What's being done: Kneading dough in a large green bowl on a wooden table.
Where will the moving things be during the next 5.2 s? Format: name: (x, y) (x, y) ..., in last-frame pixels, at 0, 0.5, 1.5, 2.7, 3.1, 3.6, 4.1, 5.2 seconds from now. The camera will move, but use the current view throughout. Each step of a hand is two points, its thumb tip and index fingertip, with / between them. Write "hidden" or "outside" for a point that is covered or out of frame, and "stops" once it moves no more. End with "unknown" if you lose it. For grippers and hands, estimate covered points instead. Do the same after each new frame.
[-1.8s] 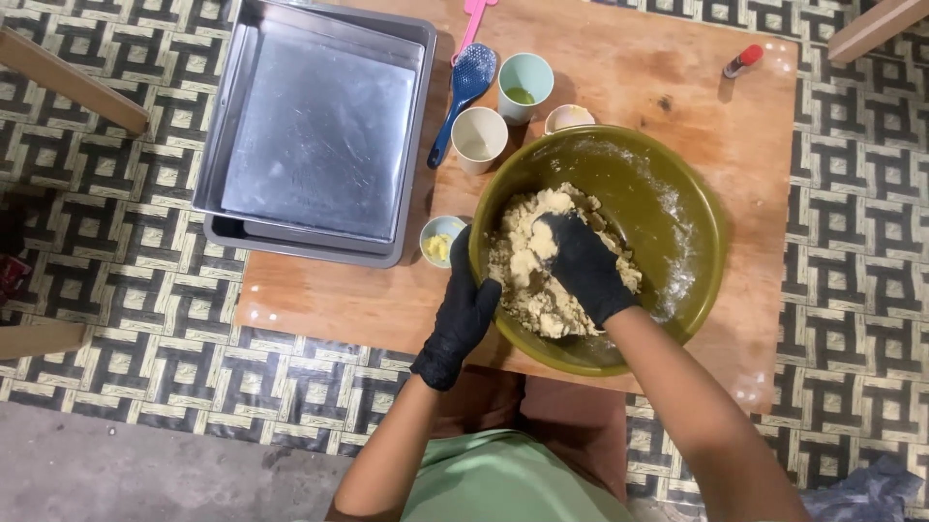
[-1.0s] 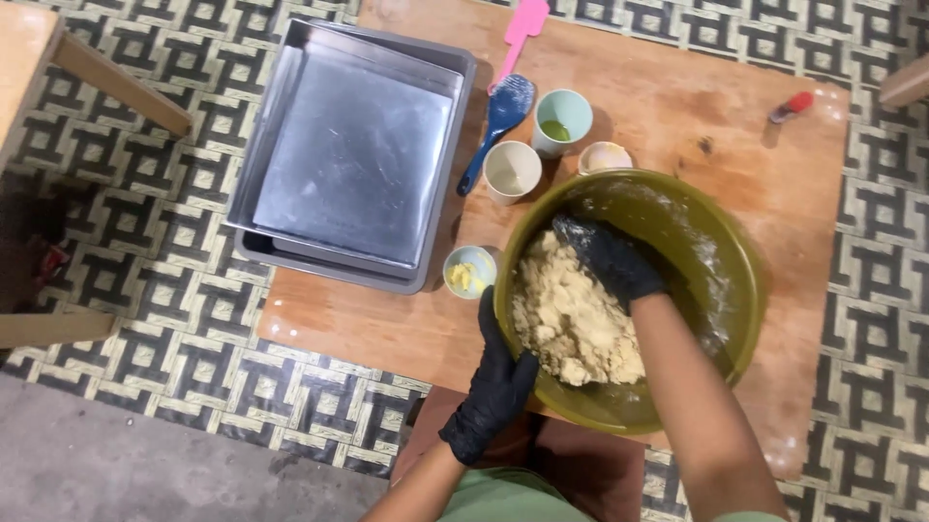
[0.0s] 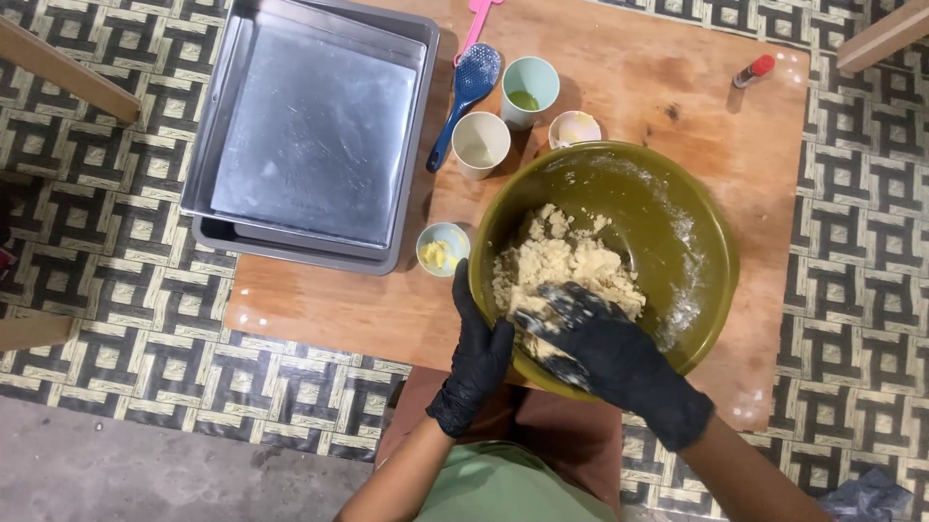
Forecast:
crumbly dough: (566, 278) (574, 273) (561, 283) (554, 301) (556, 287) (554, 286) (553, 272) (562, 275)
right hand: (536, 365)/(528, 321) (517, 286)/(511, 262) (572, 229)/(588, 207) (552, 309)/(550, 258) (578, 344)/(531, 286) (530, 256)/(513, 225) (557, 320)/(536, 265) (560, 293)/(567, 236)

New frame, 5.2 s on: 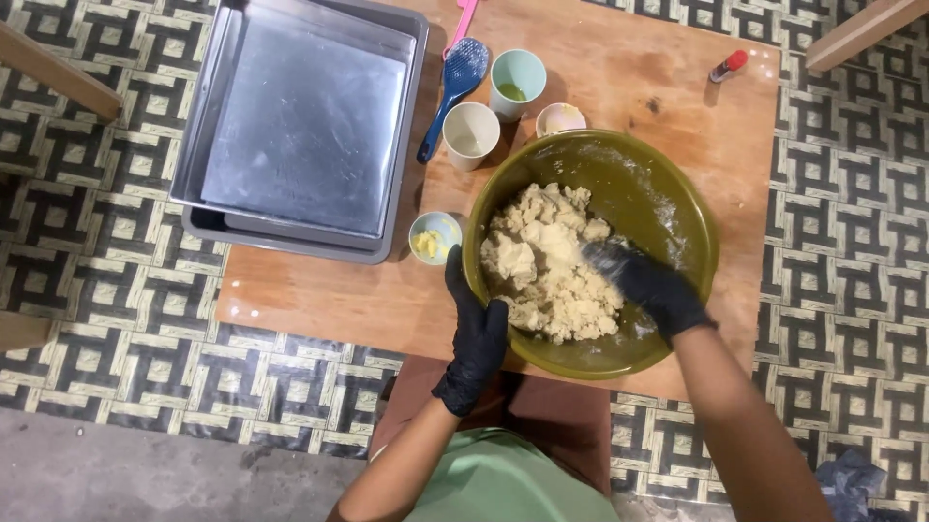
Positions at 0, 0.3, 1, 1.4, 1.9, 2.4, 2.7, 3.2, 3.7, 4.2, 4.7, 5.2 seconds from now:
right hand: (552, 280)/(557, 225) (560, 285)/(562, 228) (531, 311)/(526, 244) (515, 314)/(503, 246) (520, 245)/(501, 215) (559, 267)/(550, 211) (554, 199)/(557, 186) (532, 267)/(513, 223) (526, 292)/(514, 270) (538, 273)/(530, 226) (501, 217)/(498, 195) (529, 333)/(504, 291)

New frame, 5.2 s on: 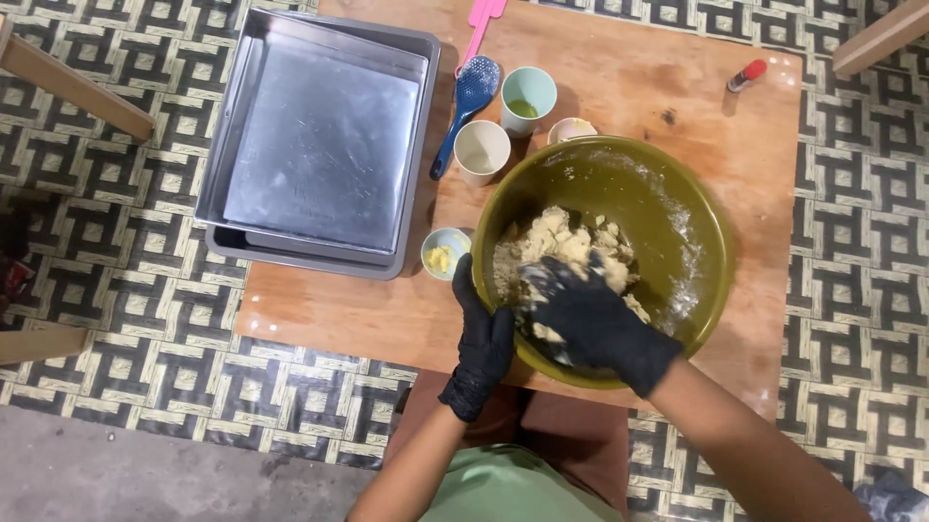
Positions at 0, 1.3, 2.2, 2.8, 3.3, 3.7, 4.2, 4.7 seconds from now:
crumbly dough: (563, 265) (601, 321) (582, 269) (582, 266) (584, 295) (601, 323) (562, 287) (569, 330)
left hand: (505, 302)/(457, 255) (510, 303)/(463, 255) (501, 298)/(459, 251) (502, 297)/(459, 251) (505, 299)/(461, 253) (502, 301)/(460, 255) (501, 296)/(456, 250) (456, 309)/(404, 268)
right hand: (544, 346)/(518, 304) (581, 249)/(567, 238) (499, 307)/(485, 258) (537, 340)/(523, 293) (583, 303)/(584, 240) (594, 263)/(599, 225) (562, 246)/(567, 206) (576, 275)/(584, 230)

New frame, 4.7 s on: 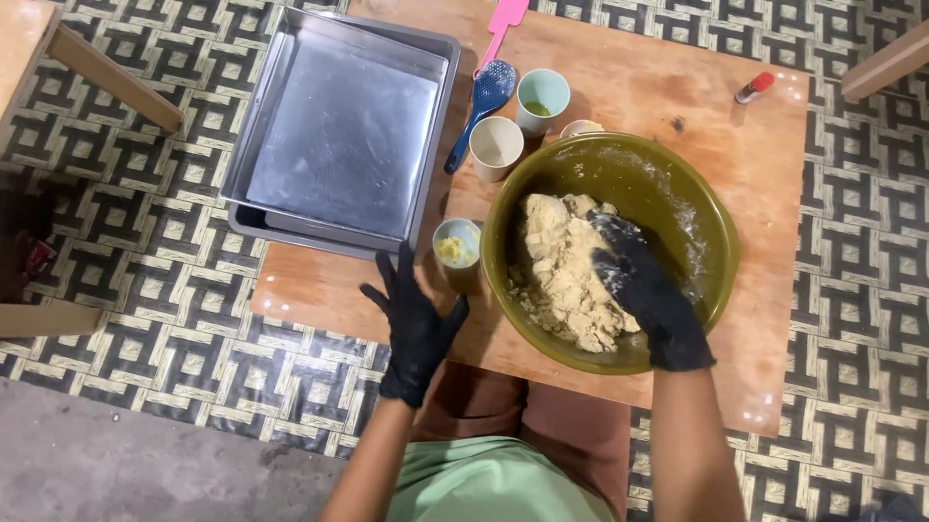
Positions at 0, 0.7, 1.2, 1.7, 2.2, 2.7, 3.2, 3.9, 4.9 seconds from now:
crumbly dough: (572, 273) (642, 306) stops
small light blue butter cup: (457, 244) (443, 238) (581, 220) (592, 238) (584, 232) (593, 234) (593, 237) (560, 225) (569, 244)
yellow butter: (449, 249) (438, 242) (566, 221) hidden hidden hidden (591, 257) hidden hidden
left hand: (463, 292)/(414, 248) (470, 257)/(416, 208) (609, 235)/(561, 168) (597, 274)/(591, 182) (581, 277)/(576, 181) (589, 283)/(587, 191) (606, 283)/(591, 190) (578, 263)/(548, 182) (574, 284)/(569, 211)
right hand: (581, 259)/(589, 218) (635, 217)/(653, 217) (655, 230)/(665, 212) (592, 258)/(585, 225) (583, 247)/(581, 208) (595, 242)/(595, 217) (611, 264)/(606, 229) (600, 314)/(591, 268) (569, 278)/(562, 233)

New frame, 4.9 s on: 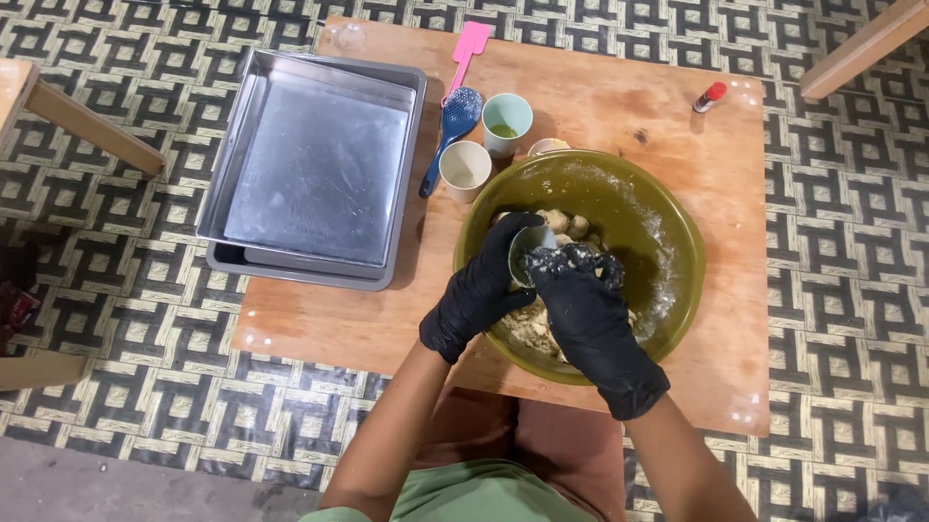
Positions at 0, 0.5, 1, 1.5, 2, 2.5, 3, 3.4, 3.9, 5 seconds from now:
left hand: (539, 294)/(528, 224) (539, 294)/(529, 221) (537, 293)/(523, 217) (537, 294)/(519, 211) (543, 296)/(518, 211) (537, 297)/(517, 207) (539, 298)/(516, 206) (542, 300)/(531, 211) stops
right hand: (542, 289)/(530, 245) (535, 269)/(525, 243) (534, 279)/(514, 253) (572, 270)/(549, 246) (552, 280)/(535, 236) (552, 287)/(532, 266) (563, 271)/(543, 238) (558, 281)/(538, 249) (578, 278)/(563, 244) (562, 277)/(539, 235)

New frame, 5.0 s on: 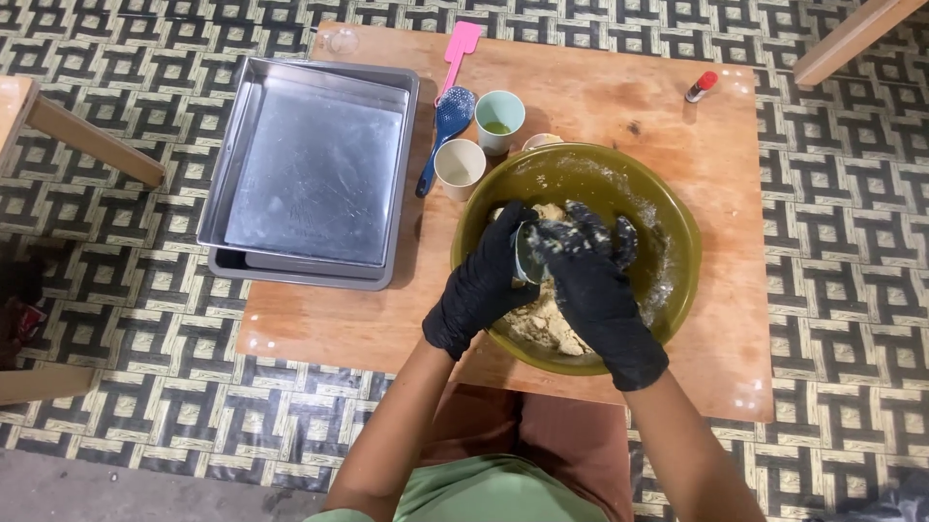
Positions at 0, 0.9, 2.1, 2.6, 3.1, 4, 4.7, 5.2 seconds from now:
crumbly dough: (546, 296) (546, 296) (546, 296) (539, 273) (545, 262) (525, 224) (519, 244) (525, 242)
small light blue butter cup: (527, 252) (530, 256) (446, 302) stops
left hand: (532, 293)/(521, 209) (538, 285)/(531, 211) (468, 310)/(411, 270) (457, 340)/(402, 300) (513, 321)/(445, 272) (515, 325)/(458, 280) (514, 329)/(460, 280) (513, 335)/(461, 287)
right hand: (558, 271)/(535, 230) (554, 260)/(544, 235) (593, 288)/(586, 256) (570, 277)/(580, 260) (532, 284)/(527, 259) (587, 234)/(568, 211) (512, 234)/(504, 219) (505, 242)/(494, 239)

